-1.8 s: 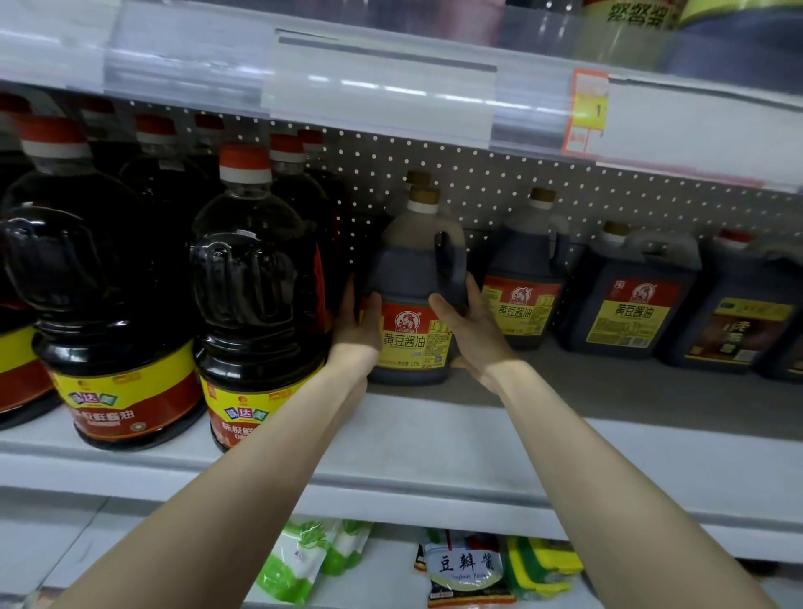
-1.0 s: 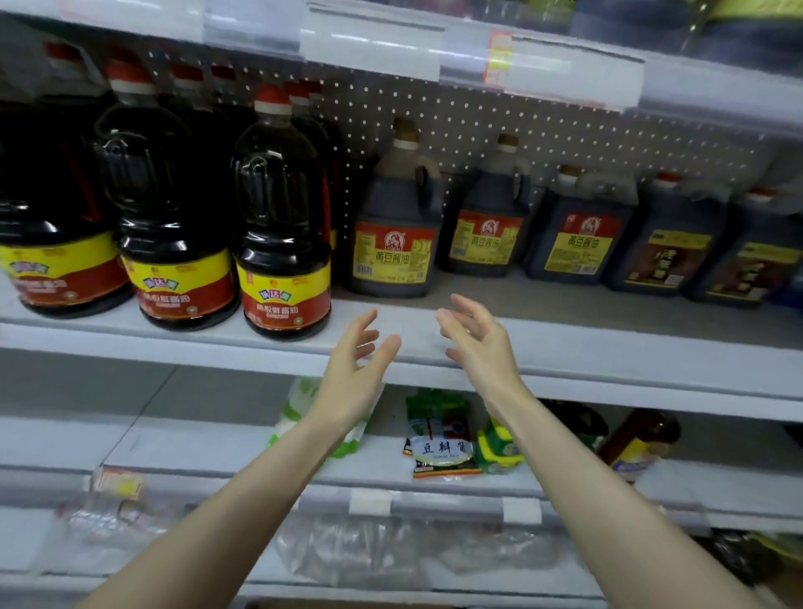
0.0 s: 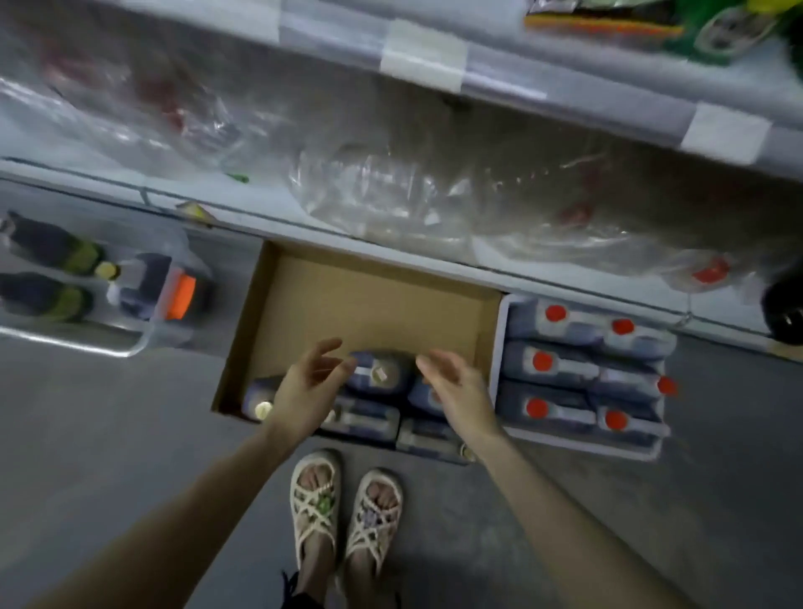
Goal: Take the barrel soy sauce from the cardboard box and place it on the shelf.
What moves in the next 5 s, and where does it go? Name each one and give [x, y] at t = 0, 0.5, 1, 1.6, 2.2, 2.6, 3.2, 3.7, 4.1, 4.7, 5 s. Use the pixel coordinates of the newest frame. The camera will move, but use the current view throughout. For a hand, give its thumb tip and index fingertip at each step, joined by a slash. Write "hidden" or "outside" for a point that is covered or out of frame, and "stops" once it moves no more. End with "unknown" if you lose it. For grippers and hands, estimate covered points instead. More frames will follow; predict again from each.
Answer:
rounded soy sauce jug with gold cap: [427, 396] [427, 396] [427, 396] [438, 392] [463, 382] [592, 370] hidden hidden hidden hidden hidden
left hand: [351, 355]/[345, 336] [344, 391]/[340, 380] [390, 397]/[387, 388] [400, 399]/[399, 396] [402, 391]/[400, 381] [536, 398]/[487, 275] unknown
right hand: [417, 355]/[419, 351] [393, 390]/[396, 390] [447, 416]/[450, 417] [436, 402]/[455, 406] [471, 359]/[482, 384] [572, 256]/[602, 338] unknown

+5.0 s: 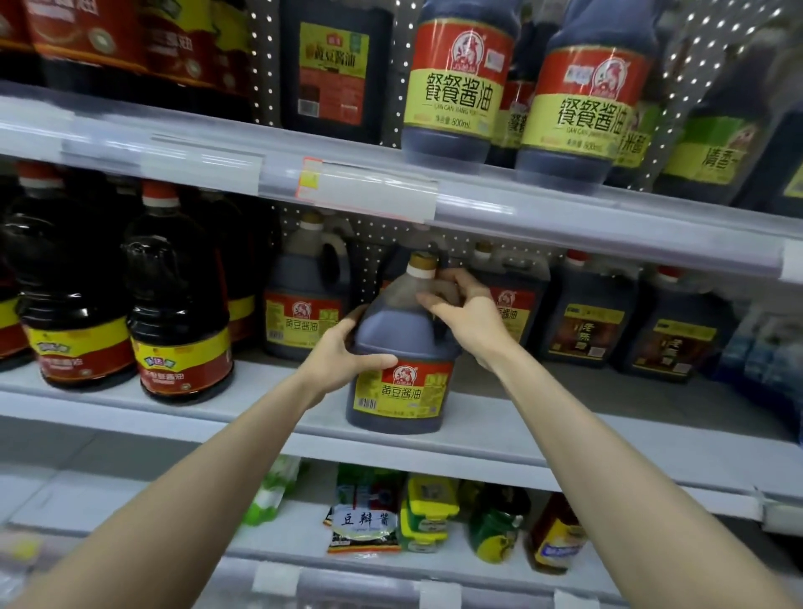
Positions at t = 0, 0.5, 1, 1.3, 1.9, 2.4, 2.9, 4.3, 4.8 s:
rounded soy sauce jug with gold cap: [404, 352] [406, 352] [406, 340] [408, 331] [410, 316] [412, 307] [411, 304] stops
left hand: [395, 362]/[371, 324] [379, 342]/[355, 316] [380, 332]/[375, 324] [384, 323]/[362, 300] [389, 306]/[371, 287] [390, 300]/[372, 280] [390, 298]/[374, 278] [367, 331]/[358, 324] [309, 498]/[306, 473]
right hand: [417, 292]/[425, 274] [426, 335]/[455, 329] [433, 333]/[457, 322] [437, 326]/[458, 315] [437, 309]/[459, 301] [435, 303]/[455, 294] [434, 301]/[452, 290] [415, 333]/[430, 319] [359, 493]/[371, 478]

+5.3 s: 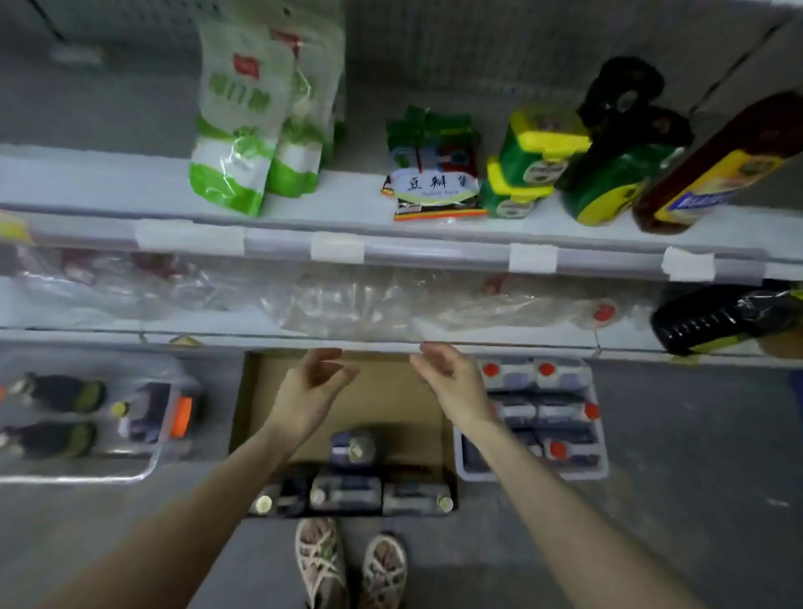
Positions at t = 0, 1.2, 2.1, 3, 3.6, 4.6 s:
rounded soy sauce jug with gold cap: [356, 448] [347, 446] [348, 416] [349, 419] [325, 404] hidden
left hand: [355, 363]/[346, 352] [331, 450]/[329, 446] [349, 401]/[346, 402] [350, 397]/[345, 409] [339, 293]/[305, 329] unknown
right hand: [411, 356]/[415, 351] [355, 451]/[369, 437] [363, 398]/[370, 392] [361, 399]/[367, 390] [377, 301]/[380, 305] unknown

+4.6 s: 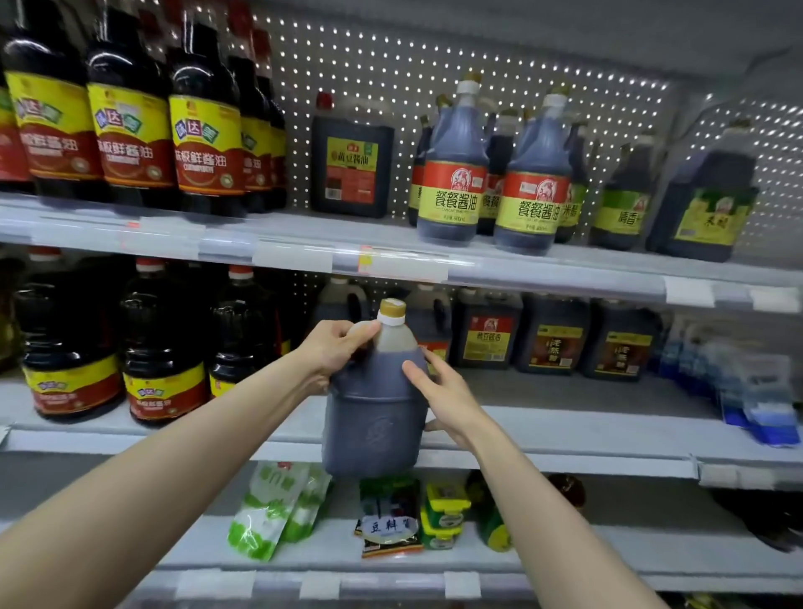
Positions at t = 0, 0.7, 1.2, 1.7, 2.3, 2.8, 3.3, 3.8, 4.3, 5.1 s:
rounded soy sauce jug with gold cap: [376, 396] [378, 370] stops
left hand: [379, 320]/[367, 347] [370, 312]/[373, 322] [354, 335]/[355, 355] [358, 361]/[366, 360] [367, 377]/[353, 354] [358, 367]/[357, 358] [362, 365]/[370, 365] [369, 335]/[374, 335] [372, 338]/[372, 342] [372, 358]/[345, 350]

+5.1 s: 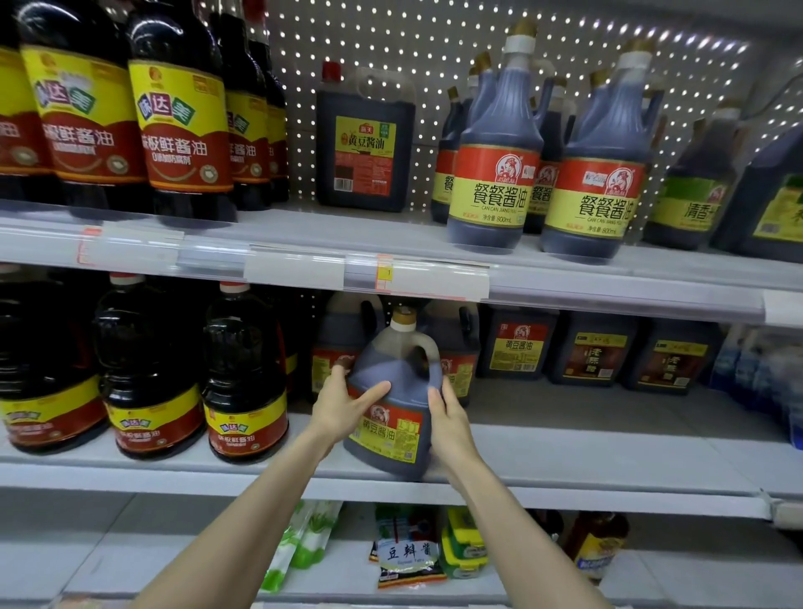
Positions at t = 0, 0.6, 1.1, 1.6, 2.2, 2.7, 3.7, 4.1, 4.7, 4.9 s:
rounded soy sauce jug with gold cap: [394, 399] [390, 393] [359, 388] [348, 385] [350, 383] [341, 385] stops
left hand: [387, 383]/[356, 370] [371, 393]/[354, 375] [340, 387]/[326, 371] [330, 406]/[317, 379] [330, 419]/[320, 387] [319, 415]/[314, 388] stops
right hand: [429, 386]/[437, 373] [421, 391]/[439, 376] [393, 384]/[411, 375] [382, 388]/[387, 379] [375, 410]/[384, 394] [370, 417]/[382, 391] [369, 415]/[379, 391] [366, 418]/[377, 395] stops

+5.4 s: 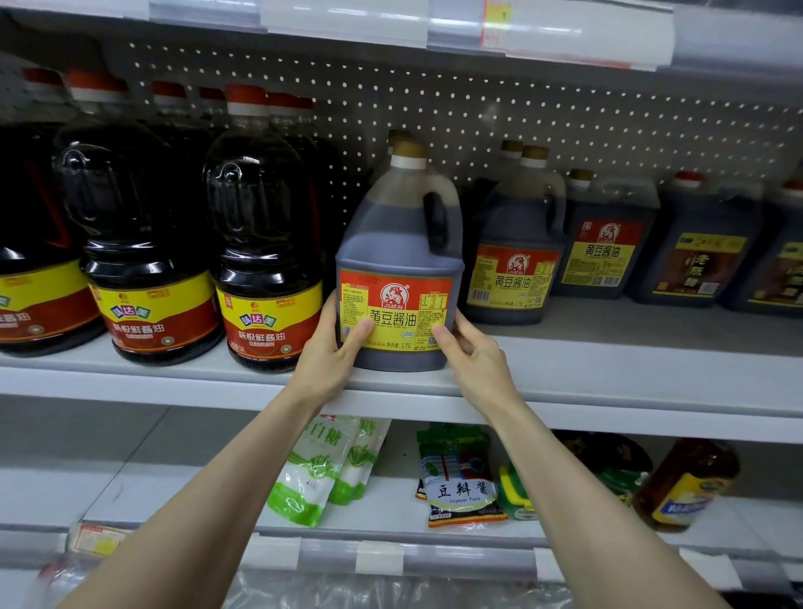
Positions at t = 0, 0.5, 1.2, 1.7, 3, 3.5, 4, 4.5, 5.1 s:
rounded soy sauce jug with gold cap: [398, 264] [398, 265] [396, 344] stops
left hand: [373, 317]/[356, 286] [371, 317]/[355, 286] [388, 447]/[363, 400] outside outside outside outside outside unknown
right hand: [435, 324]/[444, 302] [435, 324]/[446, 302] [451, 441]/[464, 403] outside outside outside outside outside unknown

